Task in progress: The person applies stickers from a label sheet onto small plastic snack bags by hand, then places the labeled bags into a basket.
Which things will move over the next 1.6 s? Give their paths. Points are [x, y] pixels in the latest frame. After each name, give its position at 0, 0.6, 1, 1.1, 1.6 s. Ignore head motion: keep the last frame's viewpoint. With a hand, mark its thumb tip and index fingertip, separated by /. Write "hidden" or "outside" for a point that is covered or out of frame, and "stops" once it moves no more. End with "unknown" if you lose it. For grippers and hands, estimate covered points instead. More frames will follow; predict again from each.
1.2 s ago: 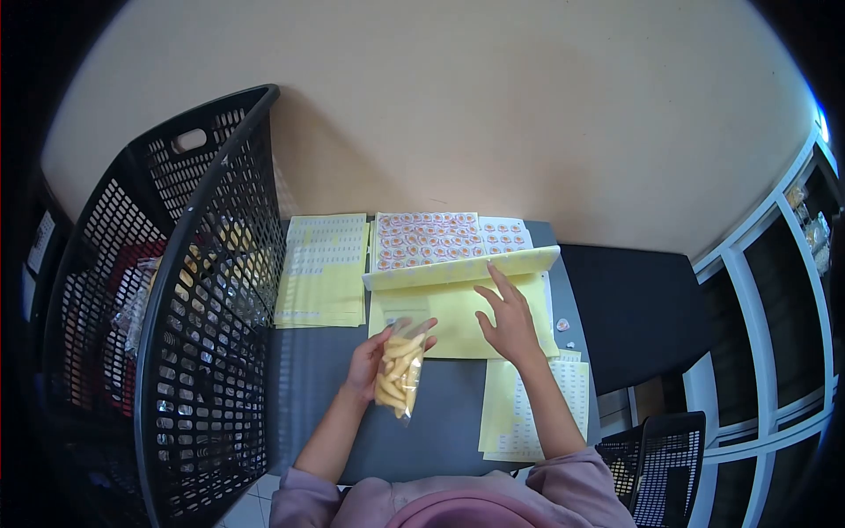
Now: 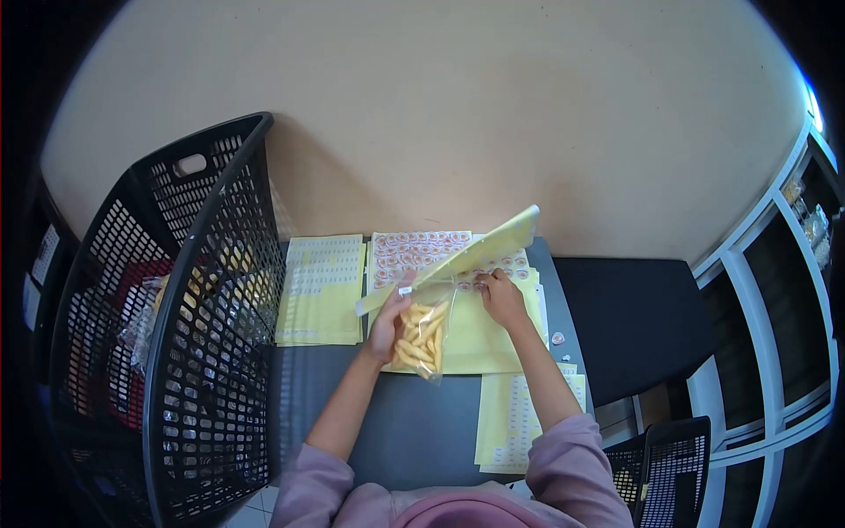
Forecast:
clear bag of yellow snack sticks: [421, 337] [437, 347] [438, 347] [437, 346] [439, 368]
curled yellow label sheet: [452, 264] [455, 281] [455, 282] [455, 283] [457, 314]
left hand: [408, 300]/[415, 277] [421, 324]/[419, 292] [421, 324]/[417, 293] [422, 324]/[418, 293] [430, 336]/[427, 308]
right hand: [484, 288]/[481, 280] [485, 286]/[484, 280] [488, 294]/[487, 289] [490, 296]/[488, 290] [498, 337]/[501, 335]

